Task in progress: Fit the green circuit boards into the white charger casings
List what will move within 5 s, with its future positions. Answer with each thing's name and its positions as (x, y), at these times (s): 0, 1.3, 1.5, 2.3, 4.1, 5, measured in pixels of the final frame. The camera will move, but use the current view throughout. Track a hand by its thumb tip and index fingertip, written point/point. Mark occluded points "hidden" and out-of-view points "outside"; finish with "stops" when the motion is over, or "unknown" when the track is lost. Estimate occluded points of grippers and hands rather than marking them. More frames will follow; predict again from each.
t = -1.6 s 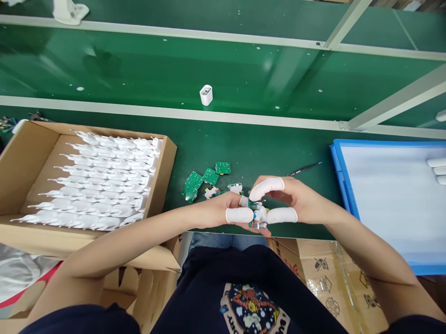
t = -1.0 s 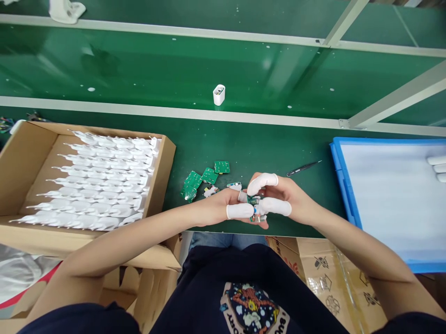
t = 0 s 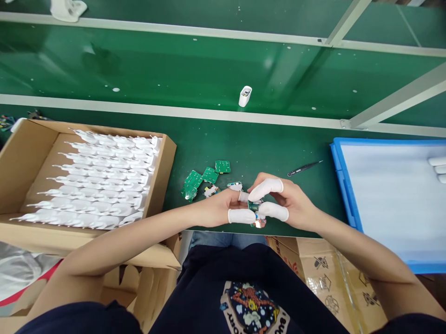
green circuit board: (256, 211) (240, 159) (239, 158) (254, 160) hidden (259, 178)
left hand: (263, 221)/(265, 222) (241, 173)/(237, 155) (240, 172)/(236, 153) (220, 150)/(225, 161) unknown
right hand: (257, 210)/(251, 203) (234, 171)/(231, 150) (235, 168)/(233, 153) (254, 167)/(256, 163) (282, 195)/(259, 191) (326, 272)/(327, 257)

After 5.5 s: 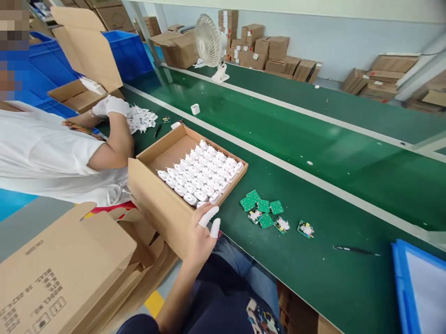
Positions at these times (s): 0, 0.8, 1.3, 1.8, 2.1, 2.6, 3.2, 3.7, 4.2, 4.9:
white charger casing: (201, 204) (201, 204) (200, 213) (220, 229) (274, 268) (311, 232) (308, 213) (292, 216) (287, 201) (290, 180)
white charger plug cap: hidden hidden hidden hidden hidden (342, 223) (359, 223) stops
green circuit board: hidden hidden hidden hidden hidden hidden (315, 219) (300, 223) (300, 227) (308, 219)
left hand: (216, 218)/(218, 208) (166, 216)/(168, 206) (166, 209)/(170, 201) (225, 245)/(229, 227) (276, 295)/(270, 275) (314, 246)/(318, 234) (302, 221)/(314, 211) (284, 224)/(287, 222) (282, 208)/(288, 199) (288, 188)/(288, 182)

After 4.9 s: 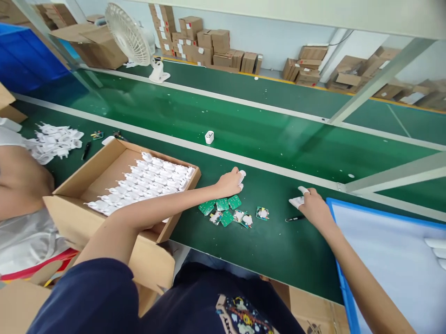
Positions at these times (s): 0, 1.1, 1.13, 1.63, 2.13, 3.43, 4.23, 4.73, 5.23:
white charger casing: (241, 177) (267, 180) stops
white charger plug cap: (300, 199) (340, 208) stops
white casing with circuit board: outside outside outside (418, 253) (372, 243) (267, 223) (262, 224) (278, 222) (289, 153)
white casing with circuit board: outside outside outside (416, 242) (375, 231) (254, 213) (253, 216) (257, 219) (256, 198)
white casing with circuit board: outside outside outside (440, 229) (389, 224) (244, 201) (244, 207) (248, 208) (247, 190)
left hand: (241, 185)/(241, 179) (228, 210)/(233, 192) (224, 211)/(229, 193) (220, 219)/(223, 205) (267, 222)/(270, 212) (242, 187)/(272, 208) (240, 196)/(262, 210) (241, 196)/(271, 209) (240, 185)/(250, 184)
right hand: (296, 198)/(298, 191) (345, 213)/(351, 200) (349, 214)/(356, 201) (430, 229)/outside (393, 229)/(356, 224) (275, 239)/(289, 224) (263, 231)/(266, 222) (263, 231)/(279, 206) (285, 153)/(290, 147)

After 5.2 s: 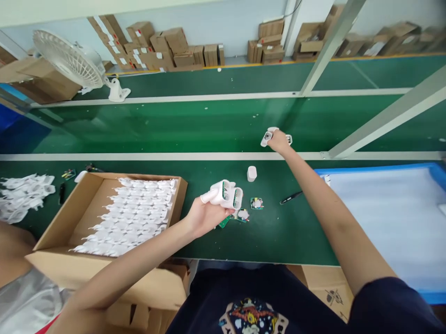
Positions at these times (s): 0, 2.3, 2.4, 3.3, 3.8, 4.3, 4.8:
white casing with circuit board: (267, 138) (330, 137) stops
white casing with circuit board: (236, 198) (295, 138) stops
white casing with circuit board: (223, 193) (264, 140) stops
pair of white charger casings: hidden hidden hidden (258, 232) (248, 232) (244, 233) (254, 220)
green circuit board: hidden hidden hidden (258, 239) (246, 242) (243, 243) hidden
left hand: (219, 188)/(229, 183) (233, 158)/(231, 147) (232, 166)/(231, 157) (263, 251)/(260, 228) (255, 252)/(254, 216) (252, 250)/(250, 214) (241, 228)/(248, 222)

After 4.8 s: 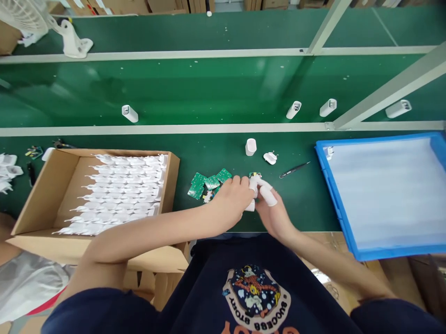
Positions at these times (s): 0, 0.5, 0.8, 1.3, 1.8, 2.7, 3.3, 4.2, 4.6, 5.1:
pair of white charger casings: (252, 195) (259, 202) (263, 206) (259, 195) (254, 205) (235, 160) (237, 146) (235, 149) stops
green circuit board: hidden hidden hidden hidden (271, 209) (291, 197) (302, 196) hidden hidden hidden
white charger casing: hidden hidden hidden hidden hidden hidden hidden (131, 242) (125, 246) (101, 262)
left hand: (239, 202)/(245, 197) (252, 204)/(253, 198) (252, 209)/(258, 205) (265, 212)/(266, 185) (258, 209)/(261, 194) (240, 173)/(238, 156) (234, 156)/(235, 130) (132, 271)/(136, 256) (103, 274)/(111, 258) (136, 249)/(117, 226)

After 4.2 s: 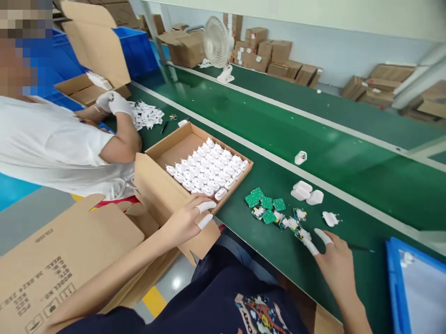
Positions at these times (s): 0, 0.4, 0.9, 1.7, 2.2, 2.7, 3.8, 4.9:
white charger plug cap: (331, 219) (331, 219) (331, 219) (331, 219) (331, 219) (331, 219) (334, 207) hidden
white charger casing: (220, 194) (212, 195) (214, 193) (344, 235) (344, 235) (309, 226) (294, 174) (292, 189)
white charger plug cap: hidden hidden hidden (367, 231) (400, 240) hidden hidden hidden
green circuit board: hidden hidden hidden (331, 235) (331, 239) (306, 229) (294, 213) hidden
left hand: (210, 212)/(219, 204) (185, 201)/(192, 196) (215, 201)/(216, 180) (341, 251)/(337, 245) (351, 251)/(347, 241) (303, 230)/(304, 227) (294, 178)/(296, 171) (239, 261)/(237, 255)
right hand: (311, 238)/(315, 227) (228, 197)/(226, 199) (224, 195)/(227, 195) (364, 225)/(346, 221) (403, 225)/(379, 218) (318, 233)/(319, 237) (347, 209)/(345, 212) (234, 181)/(235, 173)

